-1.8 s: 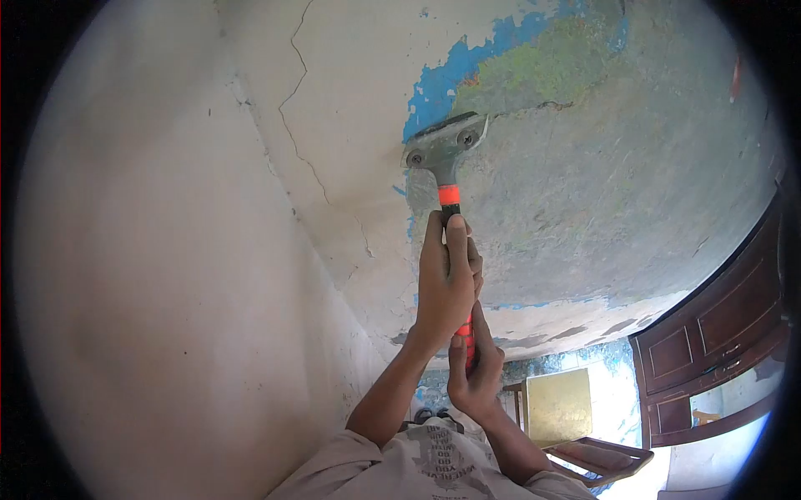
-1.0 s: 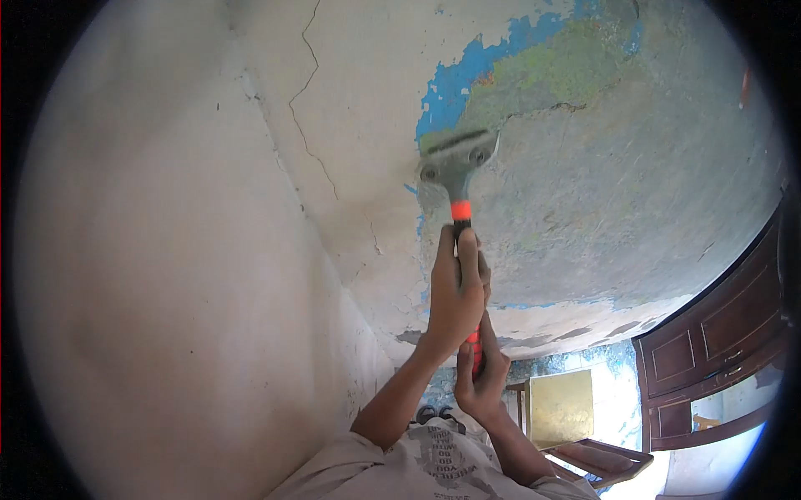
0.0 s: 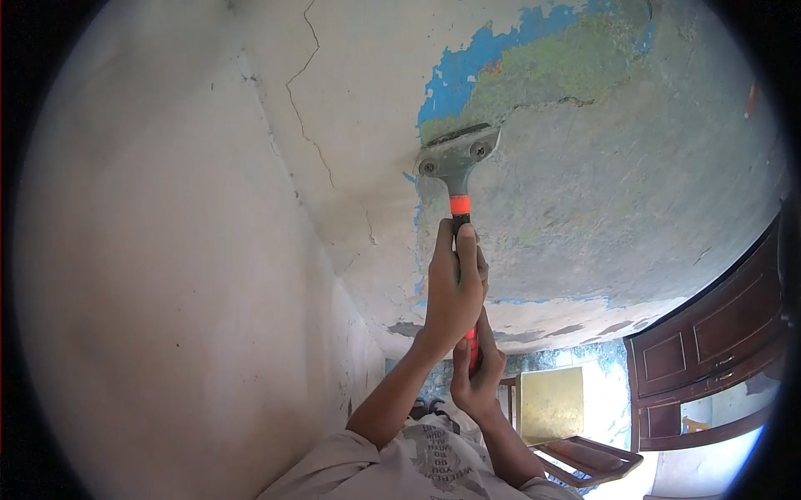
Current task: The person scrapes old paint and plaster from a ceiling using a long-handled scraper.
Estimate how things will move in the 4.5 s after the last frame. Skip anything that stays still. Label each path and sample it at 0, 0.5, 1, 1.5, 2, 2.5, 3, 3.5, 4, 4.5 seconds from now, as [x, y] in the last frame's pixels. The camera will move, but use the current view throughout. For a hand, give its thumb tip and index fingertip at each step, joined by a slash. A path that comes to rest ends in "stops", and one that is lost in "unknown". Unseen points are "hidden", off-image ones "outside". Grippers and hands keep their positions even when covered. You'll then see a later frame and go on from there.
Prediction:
metal scraper with orange and black handle: [461, 206] [453, 224] [455, 210] [451, 224] [453, 219] [449, 222] [453, 213] stops
left hand: [469, 224]/[476, 245] [460, 239]/[467, 253] [464, 229]/[468, 246] [457, 240]/[461, 257] [456, 234]/[460, 254] [452, 237]/[459, 259] [458, 226]/[463, 252] [456, 233]/[462, 260] [460, 225]/[466, 249] [461, 229]/[465, 254]
right hand: [462, 341]/[480, 303] [451, 345]/[472, 308] [450, 339]/[469, 303] [440, 342]/[461, 307] [439, 338]/[460, 305] [437, 342]/[459, 309] [443, 339]/[465, 305] stops

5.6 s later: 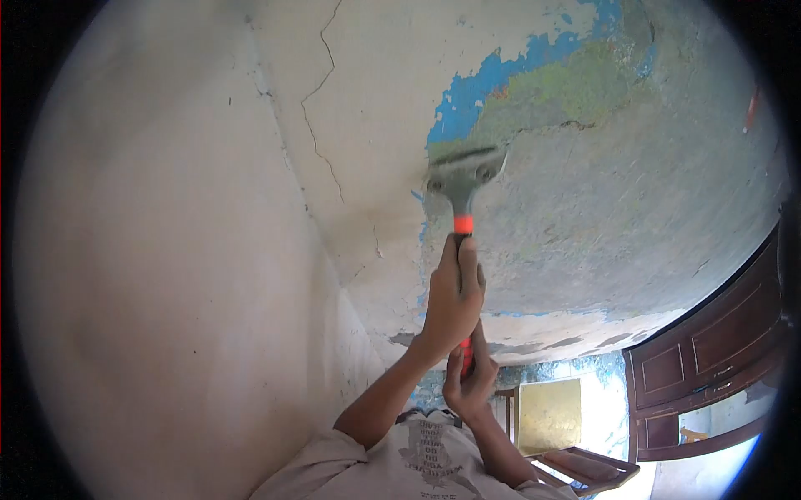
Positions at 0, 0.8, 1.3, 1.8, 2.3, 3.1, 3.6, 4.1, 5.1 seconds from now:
metal scraper with orange and black handle: [464, 226] [463, 218] [466, 201] [462, 210] [468, 202] [465, 210] [470, 193] [467, 206] [472, 218]
left hand: [469, 241]/[472, 261] [471, 236]/[473, 256] [474, 220]/[477, 244] [470, 222]/[473, 249] [478, 222]/[478, 247] [475, 222]/[475, 249] [480, 213]/[480, 242] [475, 217]/[478, 247] [478, 228]/[481, 254]

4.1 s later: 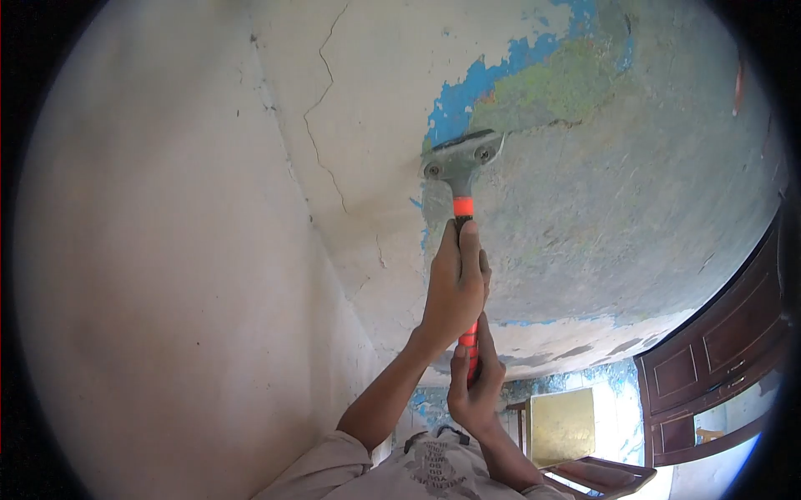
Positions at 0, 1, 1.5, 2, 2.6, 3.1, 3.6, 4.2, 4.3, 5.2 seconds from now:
metal scraper with orange and black handle: [463, 207] [468, 219] [468, 197] [464, 219] [469, 210] [468, 196] [469, 196] [466, 202] [463, 196] [468, 224]
left hand: [470, 216]/[475, 246] [474, 228]/[479, 254] [476, 214]/[483, 244] [473, 226]/[480, 252] [474, 222]/[483, 250] [476, 212]/[486, 240] [476, 211]/[484, 241] [473, 215]/[479, 242] [470, 207]/[479, 238] [473, 231]/[483, 261]

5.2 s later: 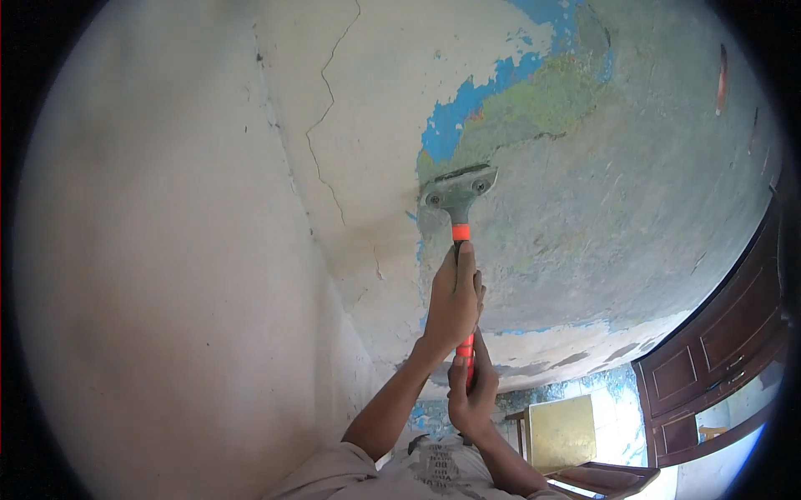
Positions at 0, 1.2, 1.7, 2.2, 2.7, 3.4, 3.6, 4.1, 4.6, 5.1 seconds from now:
metal scraper with orange and black handle: [461, 234] [472, 238] [469, 208] [476, 221] [480, 225] [473, 213] [471, 232] [464, 217] [467, 226] [461, 233]
left hand: [466, 239]/[476, 268] [473, 256]/[491, 275] [473, 231]/[490, 255] [480, 244]/[494, 267] [483, 247]/[495, 268] [477, 240]/[490, 266] [474, 250]/[490, 273] [468, 234]/[485, 259] [469, 246]/[486, 269] [465, 248]/[478, 273]
right hand: [459, 354]/[473, 321] [471, 350]/[476, 331] [470, 349]/[481, 322] [470, 361]/[481, 335] [471, 360]/[483, 335] [468, 358]/[481, 333] [466, 364]/[479, 341] [463, 357]/[476, 335] [468, 355]/[478, 336] [456, 359]/[467, 338]

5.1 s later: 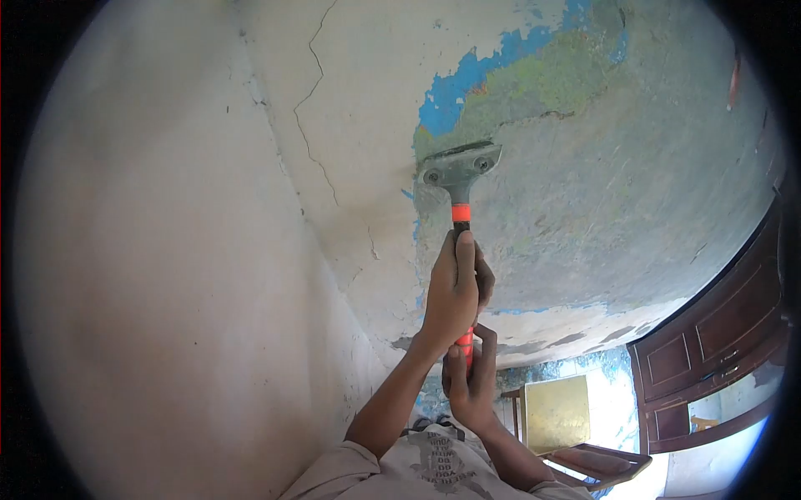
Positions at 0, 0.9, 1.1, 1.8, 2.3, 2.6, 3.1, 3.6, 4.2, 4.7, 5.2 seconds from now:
metal scraper with orange and black handle: [461, 214] [465, 201] [465, 216] [423, 213] [420, 219] [418, 218] [414, 219] [413, 214] [415, 219] [410, 212] [412, 206]
left hand: [465, 231]/[478, 257] [472, 224]/[489, 237] [471, 237]/[486, 249] [428, 228]/[451, 249] [427, 233]/[449, 253] [425, 233]/[447, 250] [422, 233]/[439, 255] [417, 226]/[440, 248] [422, 228]/[442, 246] [417, 225]/[438, 245] [420, 220]/[443, 240]
right hand: [454, 346]/[465, 323] [475, 335]/[487, 309] [478, 346]/[483, 318] [461, 343]/[458, 311] [456, 353]/[452, 319] [456, 351]/[454, 317] [452, 352]/[449, 320] [455, 348]/[450, 313] stops

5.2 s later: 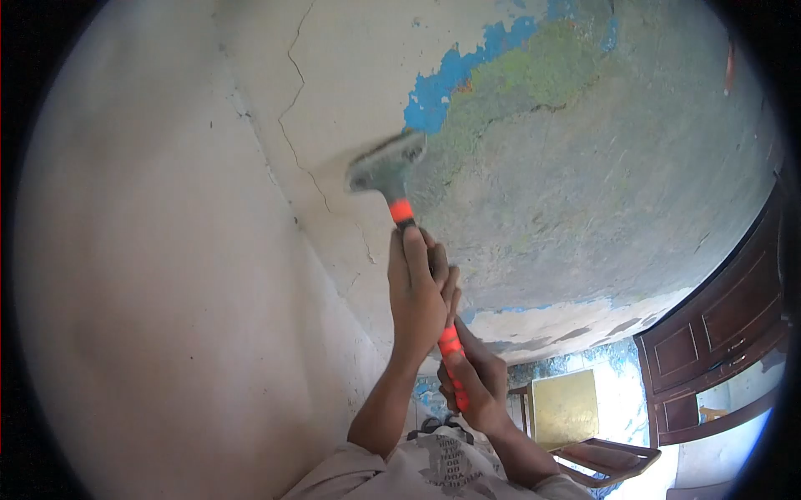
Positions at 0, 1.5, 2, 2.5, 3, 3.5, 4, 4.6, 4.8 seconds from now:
metal scraper with orange and black handle: [400, 211] [399, 207] [469, 226] [472, 198] [474, 204] [475, 189] [475, 198] [468, 196] [468, 170]
left hand: [408, 225]/[434, 244] [412, 220]/[434, 238] [473, 253]/[491, 264] [479, 224]/[501, 228] [479, 228]/[498, 240] [483, 217]/[502, 229] [482, 219]/[500, 233] [480, 217]/[495, 235] [482, 196]/[499, 214]
right hand: [453, 352]/[447, 316] [453, 349]/[447, 312] [473, 357]/[482, 319] [476, 339]/[484, 299] [469, 342]/[486, 302] [472, 339]/[486, 300] [472, 340]/[488, 303] [467, 340]/[465, 325] [480, 323]/[470, 316]

